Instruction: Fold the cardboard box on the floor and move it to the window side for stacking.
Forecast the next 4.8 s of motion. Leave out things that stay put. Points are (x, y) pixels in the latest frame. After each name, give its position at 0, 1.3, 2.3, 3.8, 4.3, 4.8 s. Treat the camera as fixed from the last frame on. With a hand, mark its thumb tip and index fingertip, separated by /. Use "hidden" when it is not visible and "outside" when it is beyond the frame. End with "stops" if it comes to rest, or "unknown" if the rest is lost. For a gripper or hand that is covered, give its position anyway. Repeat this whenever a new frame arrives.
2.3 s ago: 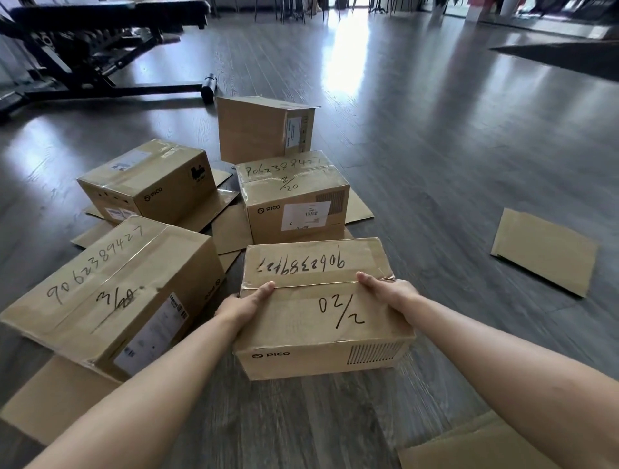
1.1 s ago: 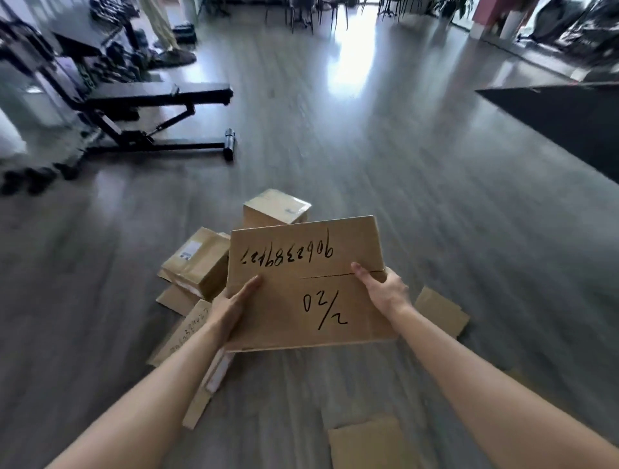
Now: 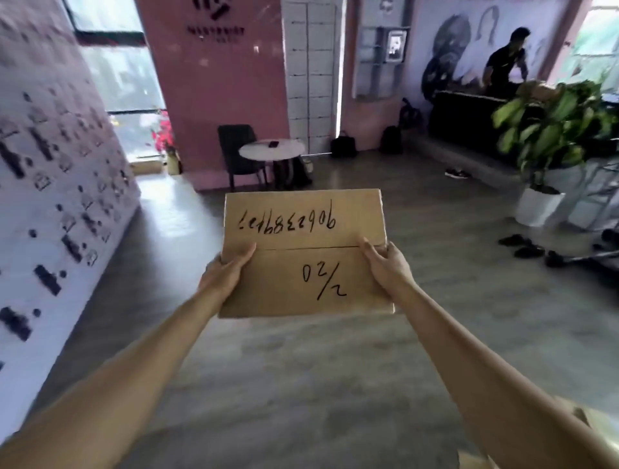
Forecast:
closed cardboard box marked 2/20: (306, 253) (115, 156) (101, 117) (131, 102) stops
left hand: (248, 239)/(238, 249) (78, 148)/(77, 161) (79, 110)/(74, 119) (119, 96)/(116, 102) stops
right hand: (351, 234)/(358, 243) (138, 141)/(151, 150) (114, 108)/(125, 115) (140, 97)/(146, 102) (137, 95)/(143, 101) (134, 96)/(140, 101)

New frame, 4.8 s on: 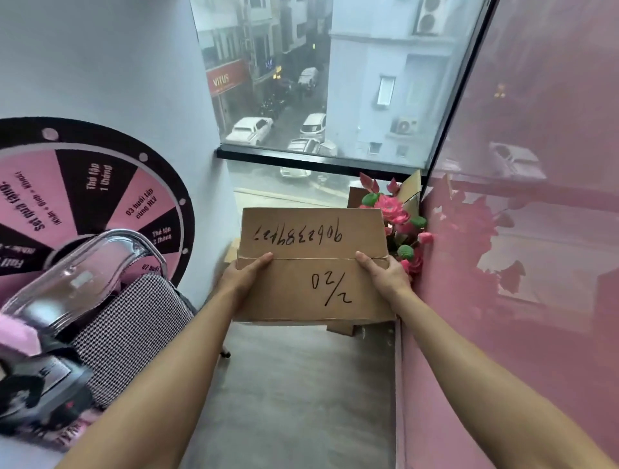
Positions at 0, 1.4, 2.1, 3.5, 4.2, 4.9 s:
closed cardboard box marked 2/20: (314, 265) (273, 173) (273, 195) (264, 238) (247, 218) (259, 209)
left hand: (271, 248)/(258, 258) (253, 165)/(246, 175) (256, 188)/(248, 197) (265, 239)/(258, 230) (254, 223)/(249, 215) (283, 197)/(285, 195)
right hand: (356, 249)/(367, 254) (294, 168)/(302, 178) (288, 188)/(296, 198) (282, 236)/(289, 242) (274, 222)/(281, 222) (308, 202)/(316, 208)

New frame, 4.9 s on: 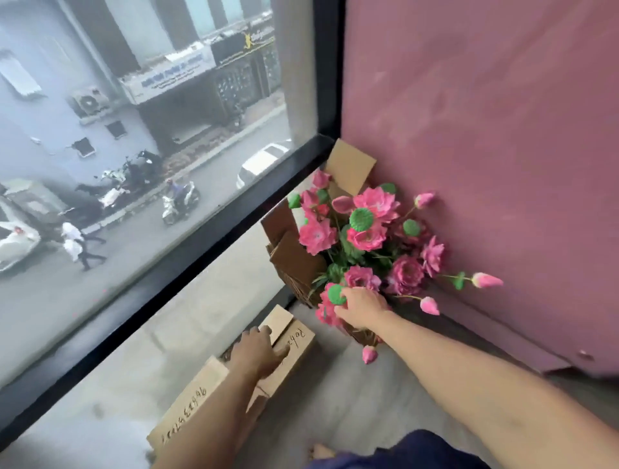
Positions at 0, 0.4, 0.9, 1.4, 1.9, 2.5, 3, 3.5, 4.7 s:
left hand: (289, 344)/(269, 335) (469, 358)/(445, 342) outside outside outside outside unknown
right hand: (334, 307)/(342, 298) (522, 370)/(525, 365) outside outside outside outside unknown

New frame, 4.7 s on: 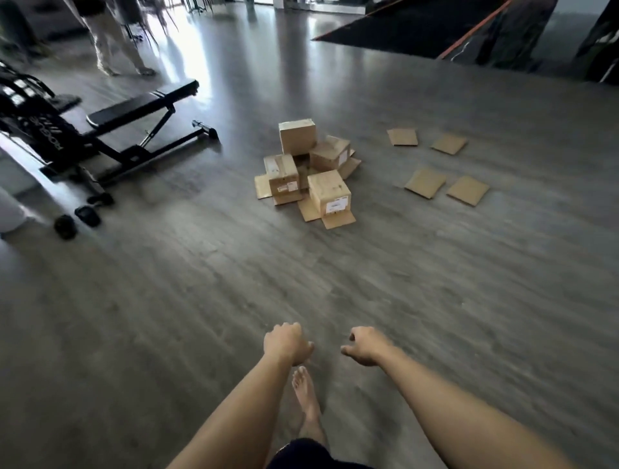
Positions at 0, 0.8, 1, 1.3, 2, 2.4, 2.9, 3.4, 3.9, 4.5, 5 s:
open-flapped cardboard box marked 3/20: (330, 194) (330, 194) (330, 194) (330, 194) (330, 194) (330, 194) (330, 194) (330, 194) (327, 191) (343, 199) (348, 194)
left hand: (313, 334)/(298, 327) (308, 177)/(298, 181) (300, 159)/(291, 164) (293, 144)/(287, 146) (295, 115)/(291, 119) (302, 107)/(299, 109) (302, 108)/(302, 111) (316, 137)/(317, 139) (322, 175)/(322, 172) (340, 182)/(338, 180) (345, 176)/(344, 180)
right hand: (340, 343)/(352, 337) (324, 184)/(331, 188) (317, 165)/(324, 169) (307, 149)/(315, 154) (311, 123)/(316, 129) (315, 115)/(317, 117) (311, 116)/(312, 121) (325, 146)/(326, 149) (333, 190)/(336, 197) (353, 196)/(359, 206) (356, 189)/(365, 200)

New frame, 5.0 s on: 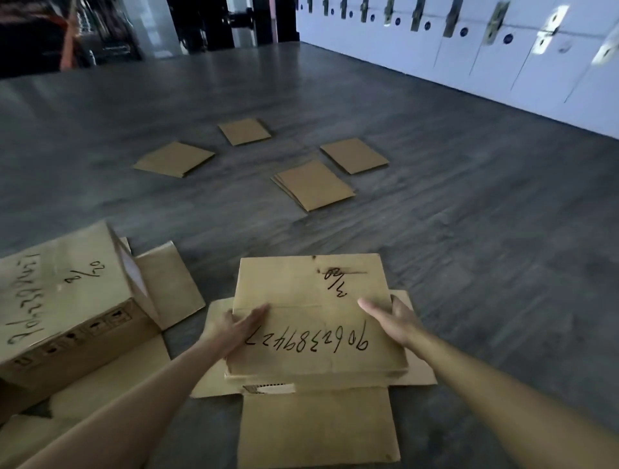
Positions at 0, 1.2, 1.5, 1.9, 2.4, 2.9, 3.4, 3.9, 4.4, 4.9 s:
open-flapped cardboard box marked 3/20: (314, 324) (301, 301) (301, 302) (302, 302) (302, 266) (298, 280) (298, 283) stops
left hand: (268, 295)/(243, 307) (260, 341)/(239, 326) (238, 300)/(231, 288) (239, 260)/(230, 278) (247, 278)/(229, 266) (249, 334)/(243, 327) (251, 365)/(240, 345) (255, 308)/(230, 270) (248, 274)/(217, 245) (288, 337)/(278, 298)
right hand: (359, 292)/(374, 292) (358, 359)/(363, 320) (357, 329)/(362, 295) (346, 264)/(361, 273) (351, 271)/(370, 255) (355, 336)/(365, 325) (359, 358)/(368, 337) (346, 298)/(366, 264) (354, 266)/(383, 235) (321, 323)/(336, 298)

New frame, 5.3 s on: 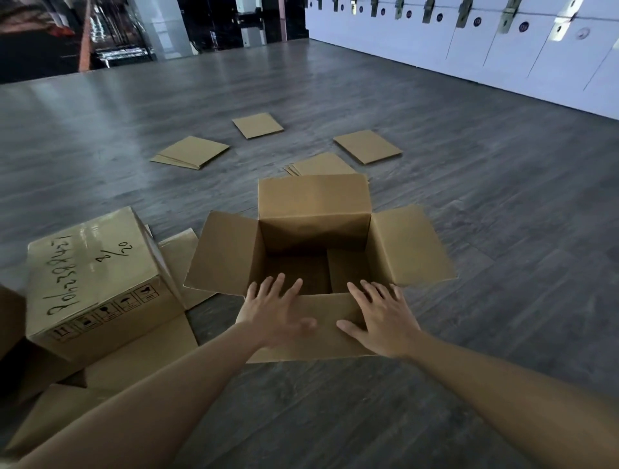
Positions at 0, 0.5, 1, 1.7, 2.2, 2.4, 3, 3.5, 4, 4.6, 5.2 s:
open-flapped cardboard box marked 3/20: (317, 269) (316, 271) (321, 268) (324, 271) (326, 270) (327, 270) (320, 268) (320, 262) (318, 259) (318, 273) (326, 300)
left hand: (312, 315)/(296, 274) (232, 275)/(189, 258) (312, 281)/(287, 243) (321, 320)/(297, 273) (322, 320)/(299, 273) (323, 320)/(300, 274) (321, 307)/(300, 273) (316, 220)/(300, 212) (302, 254)/(283, 234) (302, 274)/(284, 249) (300, 272)/(276, 247)
right hand: (339, 319)/(351, 282) (342, 300)/(354, 268) (343, 299)/(357, 264) (382, 272)/(404, 241) (408, 258)/(438, 235) (385, 242)/(414, 210) (356, 360)/(345, 279) (344, 259)/(357, 224) (340, 245)/(365, 224) (339, 262)/(364, 239) (358, 292)/(380, 264)

